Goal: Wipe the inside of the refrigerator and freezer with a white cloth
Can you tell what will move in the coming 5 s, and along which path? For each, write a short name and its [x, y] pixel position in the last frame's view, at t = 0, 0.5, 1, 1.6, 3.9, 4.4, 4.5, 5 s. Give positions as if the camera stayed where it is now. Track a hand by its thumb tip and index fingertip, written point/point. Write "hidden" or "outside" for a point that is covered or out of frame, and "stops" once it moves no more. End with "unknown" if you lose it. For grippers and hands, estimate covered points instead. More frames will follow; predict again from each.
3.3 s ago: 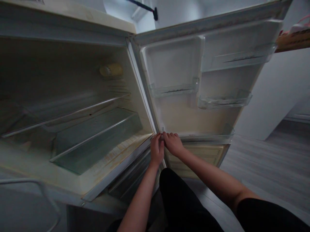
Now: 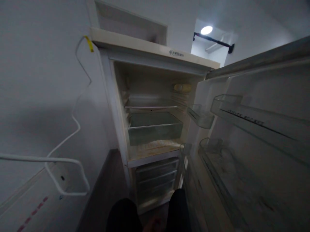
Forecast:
white cloth: hidden hidden [148, 229] [172, 222] [168, 231] outside outside [156, 225]
white upper refrigerator door: hidden hidden [156, 106] [163, 110] [160, 106] stops
left hand: [162, 229]/[163, 222] [154, 229]/[158, 212] [118, 216]/[123, 193] [137, 168]/[117, 163] outside outside outside [149, 219]/[152, 222]

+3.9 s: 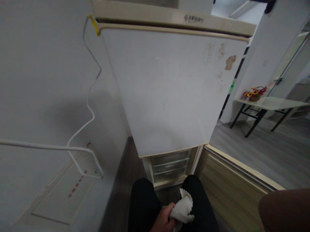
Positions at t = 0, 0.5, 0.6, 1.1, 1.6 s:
white cloth: [182, 209] [182, 210] [183, 210] [171, 202] [169, 197]
left hand: [177, 219]/[178, 216] [179, 220]/[179, 216] [181, 220]/[180, 216] [165, 197]/[167, 199] [171, 197]/[172, 197]

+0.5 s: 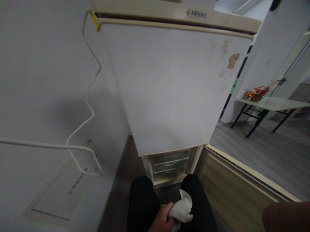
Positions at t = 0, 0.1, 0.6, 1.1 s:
white cloth: [181, 209] [182, 209] [170, 201] [168, 196]
left hand: [177, 219]/[177, 215] [179, 219]/[178, 215] [164, 196]/[166, 198] [170, 196]/[171, 196]

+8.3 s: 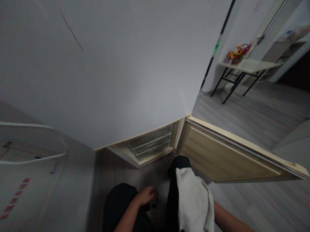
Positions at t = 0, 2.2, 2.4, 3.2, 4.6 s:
white freezer drawer: [150, 139] [155, 152] [156, 150] [158, 151] [156, 153]
left hand: [159, 191]/[156, 188] [163, 171]/[162, 166] [146, 167]/[141, 164] [146, 169]/[144, 166] [146, 169]/[144, 167]

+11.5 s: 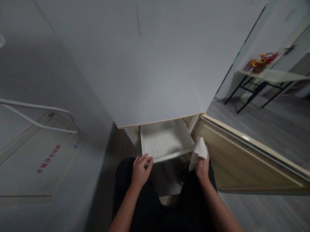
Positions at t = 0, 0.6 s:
white cloth: [199, 153] [161, 157]
right hand: [199, 155]/[199, 147] [158, 166]/[158, 159]

